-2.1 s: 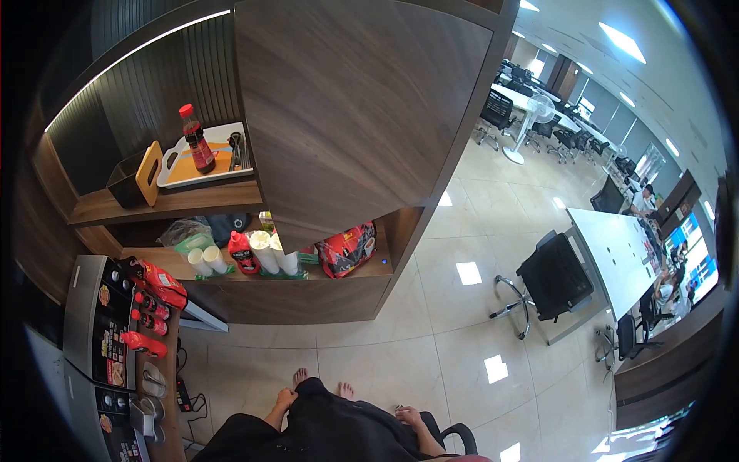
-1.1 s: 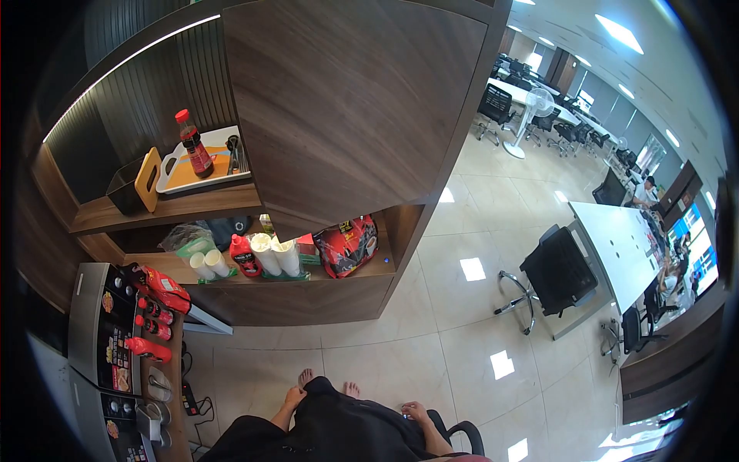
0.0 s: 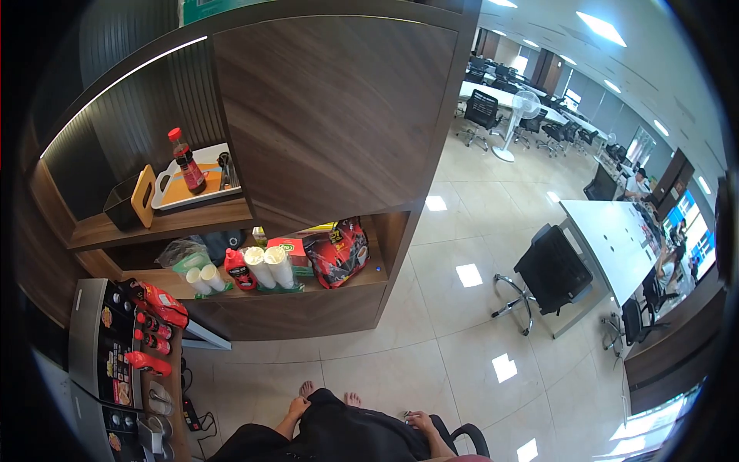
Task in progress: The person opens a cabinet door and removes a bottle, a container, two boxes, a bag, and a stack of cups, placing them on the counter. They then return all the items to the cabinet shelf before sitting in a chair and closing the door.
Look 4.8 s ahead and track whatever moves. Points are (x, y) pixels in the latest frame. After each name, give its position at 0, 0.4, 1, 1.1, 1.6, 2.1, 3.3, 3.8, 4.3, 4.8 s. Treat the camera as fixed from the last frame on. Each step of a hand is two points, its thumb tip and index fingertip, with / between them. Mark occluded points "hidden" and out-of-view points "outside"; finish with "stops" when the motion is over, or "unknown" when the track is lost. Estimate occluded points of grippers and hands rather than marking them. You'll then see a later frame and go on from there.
dark wooden cabinet door: (331, 118) (331, 118) (331, 118) (331, 118) (331, 118) (339, 118) hidden (344, 113) (347, 105) (346, 101)
left hand: (311, 403)/(308, 402) (314, 402)/(311, 402) (316, 403)/(308, 402) (315, 403)/(308, 402) (311, 405)/(308, 405) (286, 235)/(262, 214) unknown

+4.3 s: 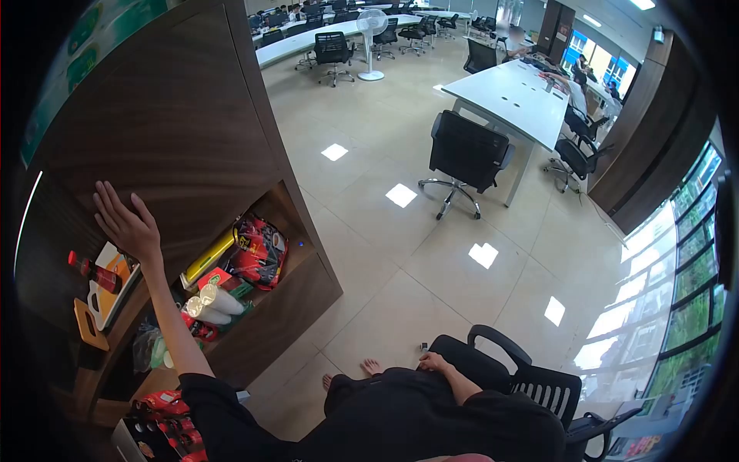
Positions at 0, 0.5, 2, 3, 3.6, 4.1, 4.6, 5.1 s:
dark wooden cabinet door: (167, 133) (166, 129) (190, 116) (392, 387) stops
black office chair with armrests: (483, 370) (483, 370) (483, 370) (483, 370) (483, 370) (487, 345) (440, 383) (436, 398)
left hand: (128, 194)/(106, 181) (128, 193)/(107, 178) (130, 185)/(110, 172) (321, 418)/(311, 414) (306, 396)/(306, 394) (401, 435)/(399, 438) (418, 438)/(408, 449) (415, 442)/(409, 448)
right hand: (420, 362)/(419, 360) (418, 361)/(418, 358) (417, 357)/(418, 354) (432, 374)/(432, 371) (441, 367)/(440, 365) (491, 340)/(501, 322) (478, 336)/(481, 325) (471, 337)/(467, 327)

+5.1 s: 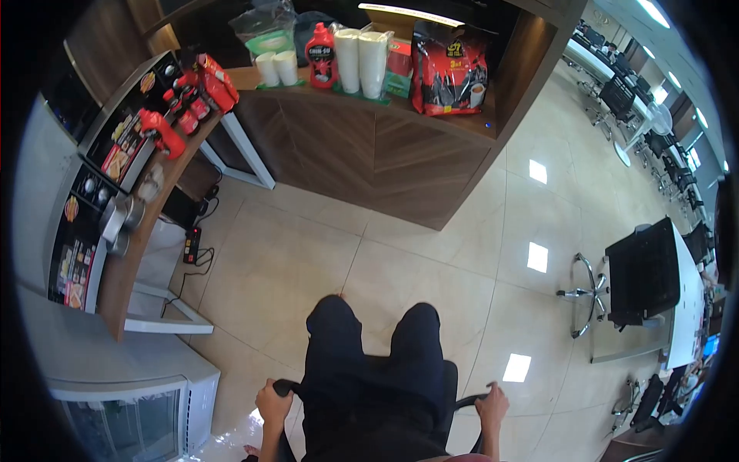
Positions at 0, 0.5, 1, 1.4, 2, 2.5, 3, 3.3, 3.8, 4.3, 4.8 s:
black office chair with armrests: (375, 398) (371, 431) (372, 435) stops
left hand: (290, 392)/(277, 386) (289, 399)/(284, 387) (296, 387)/(287, 375) (301, 381)/(290, 368) stops
right hand: (479, 401)/(491, 388) (470, 396)/(468, 396) (482, 385)/(481, 381) (483, 387)/(483, 381) stops

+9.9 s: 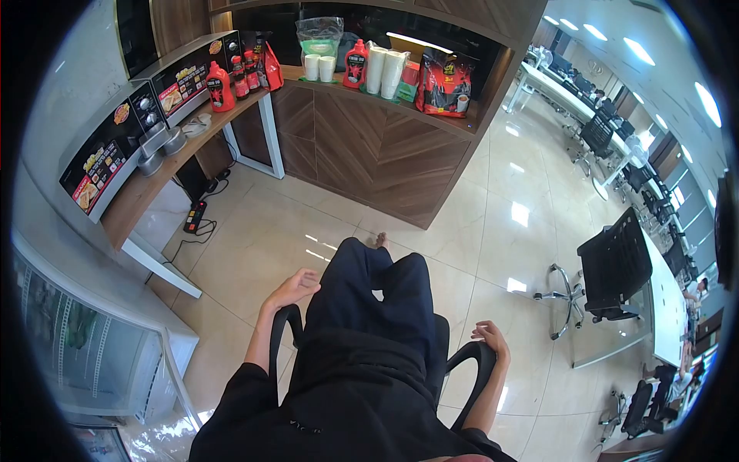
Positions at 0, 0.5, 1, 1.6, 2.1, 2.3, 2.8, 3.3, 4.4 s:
dark wooden cabinet door: (483, 16) (483, 16) (483, 16) (483, 16) (483, 16) (483, 16) (483, 16) hidden outside
left hand: (318, 288)/(315, 273) (302, 302)/(296, 291) (281, 322)/(272, 315) (265, 350)/(253, 344) (264, 350)/(253, 345) (266, 346)/(255, 340) (304, 297)/(283, 275) (309, 271)/(299, 253) outside
right hand: (478, 327)/(476, 325) (473, 318)/(472, 316) (457, 293)/(457, 289) (428, 278)/(423, 271) (430, 277)/(425, 275) (433, 279)/(431, 277) (384, 273)/(383, 260) (344, 267)/(346, 242) outside

